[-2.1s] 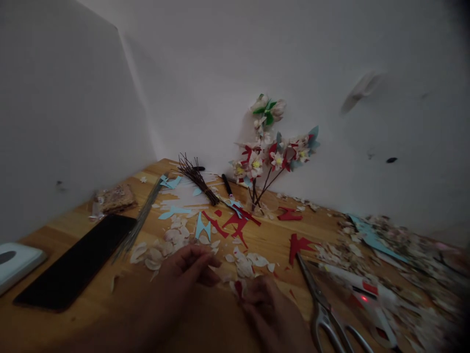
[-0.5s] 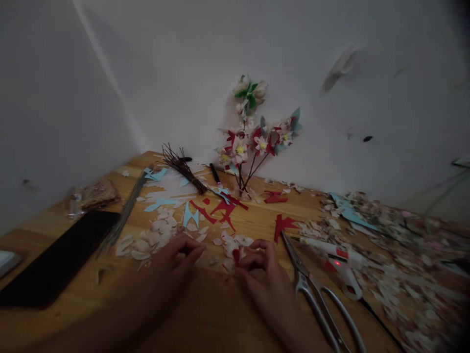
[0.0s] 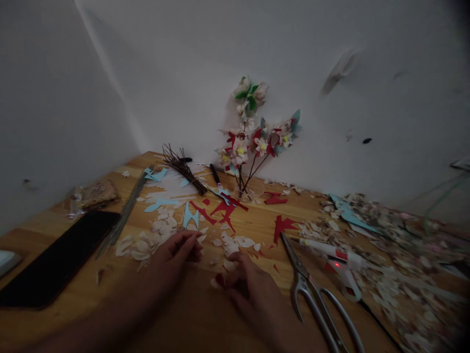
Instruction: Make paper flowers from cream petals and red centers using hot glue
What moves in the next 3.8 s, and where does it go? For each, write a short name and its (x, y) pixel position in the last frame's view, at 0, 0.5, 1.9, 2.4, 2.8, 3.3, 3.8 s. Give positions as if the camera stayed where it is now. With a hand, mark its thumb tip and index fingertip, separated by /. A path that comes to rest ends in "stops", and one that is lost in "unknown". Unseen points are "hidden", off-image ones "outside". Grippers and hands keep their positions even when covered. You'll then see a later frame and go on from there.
small cream paper flower with red center: (219, 280) (214, 289) stops
cream petal: hidden hidden hidden hidden (215, 249) (241, 236) hidden
left hand: (200, 236)/(202, 236) (205, 250)/(203, 239) (193, 227)/(187, 233) (192, 228)/(185, 228) (198, 238)/(199, 238) (194, 234)/(188, 224) (210, 256)/(197, 272)
right hand: (233, 288)/(225, 263) (237, 295)/(221, 280) (227, 242)/(223, 235) (221, 242)/(214, 237) (216, 254)/(220, 235) (241, 236)/(253, 224) (204, 271)/(215, 245)

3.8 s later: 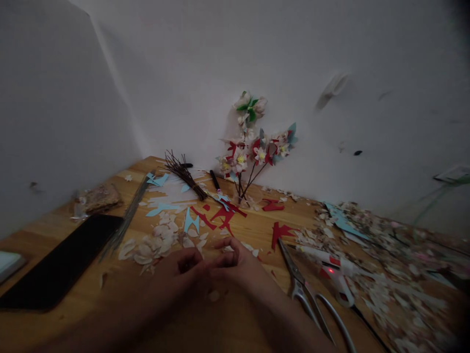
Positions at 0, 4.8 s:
left hand: (212, 260)/(199, 276) (218, 264)/(212, 276)

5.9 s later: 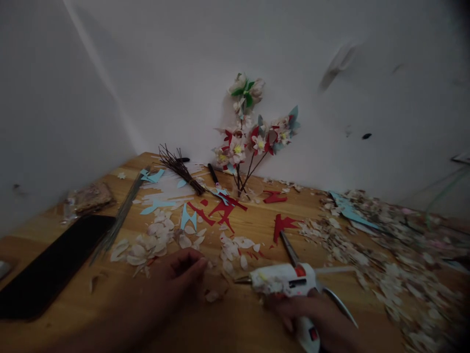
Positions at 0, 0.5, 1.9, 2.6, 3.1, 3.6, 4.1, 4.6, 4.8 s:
small cream paper flower with red center: (212, 295) (212, 295) (212, 295) (228, 261) (222, 263) (219, 265) (217, 273) stops
white hot glue gun: (286, 280) (312, 258) (301, 242) stops
large metal scissors: (299, 270) (291, 254) (310, 243) stops
cream petal: (209, 263) (209, 262) (203, 256) (204, 259) (212, 270) (214, 270) (213, 272) (213, 270) (212, 268)
left hand: (209, 258)/(205, 271) (210, 258)/(204, 272) (204, 253)/(198, 268) (204, 253)/(201, 264) (213, 267)/(212, 277) stops
right hand: (282, 311)/(287, 323) (305, 278)/(312, 287) (289, 297)/(293, 296) (234, 273)/(249, 260) (225, 275)/(245, 264) (221, 276)/(242, 264) (221, 281)/(241, 266) (219, 279)/(241, 265) (218, 278)/(240, 265)

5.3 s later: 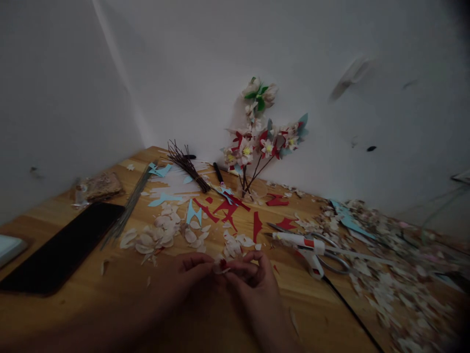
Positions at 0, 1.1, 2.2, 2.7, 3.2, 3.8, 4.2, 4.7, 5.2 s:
small cream paper flower with red center: (222, 265) (221, 266) (221, 269) (229, 262) (221, 274) stops
left hand: (219, 264)/(222, 269) (218, 263)/(218, 272) (215, 262)/(220, 271) (225, 277)/(221, 269) (227, 285)/(215, 274) (221, 287)/(214, 277) (220, 285)/(214, 278) stops
right hand: (226, 271)/(245, 260) (226, 271)/(244, 262) (228, 274)/(242, 263) (228, 274)/(241, 260) (217, 283)/(236, 266) (215, 285)/(235, 271) (215, 284)/(237, 272) (216, 285)/(237, 276) (217, 284)/(238, 276)

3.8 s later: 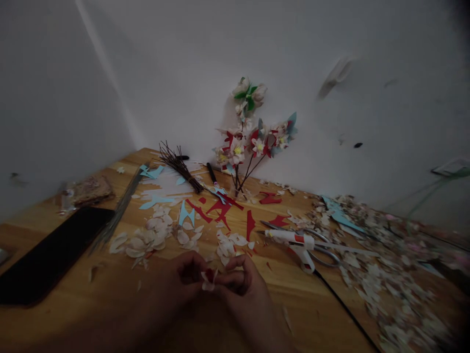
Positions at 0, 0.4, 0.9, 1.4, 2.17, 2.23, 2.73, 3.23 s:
small cream paper flower with red center: (209, 278) (210, 278) (208, 278) (208, 277) (226, 258) (227, 255) (228, 256) (212, 278)
left hand: (213, 287)/(205, 278) (212, 285)/(206, 278) (210, 285)/(205, 282) (211, 282)/(206, 278) (218, 271)/(210, 266) (217, 268)/(209, 263) (206, 257)/(205, 261) (222, 299)/(213, 267)
right hand: (206, 286)/(227, 270) (206, 285)/(228, 272) (207, 285)/(228, 275) (208, 284)/(229, 276) (223, 272)/(239, 260) (225, 271)/(237, 260) (225, 274)/(234, 259) (215, 288)/(235, 266)

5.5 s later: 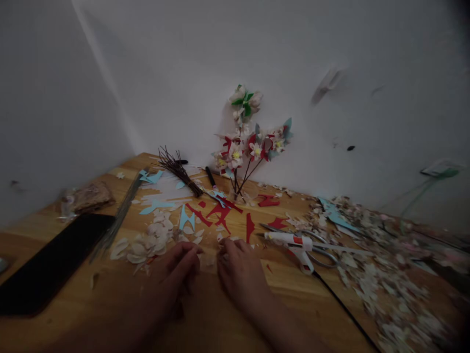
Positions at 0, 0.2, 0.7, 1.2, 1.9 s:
cream petal: hidden (222, 251) (212, 250) (210, 260) (211, 262)
right hand: (224, 261)/(216, 247) (224, 254)/(225, 242) (220, 255)/(226, 245) (209, 260)/(221, 246) (213, 265)/(211, 254)

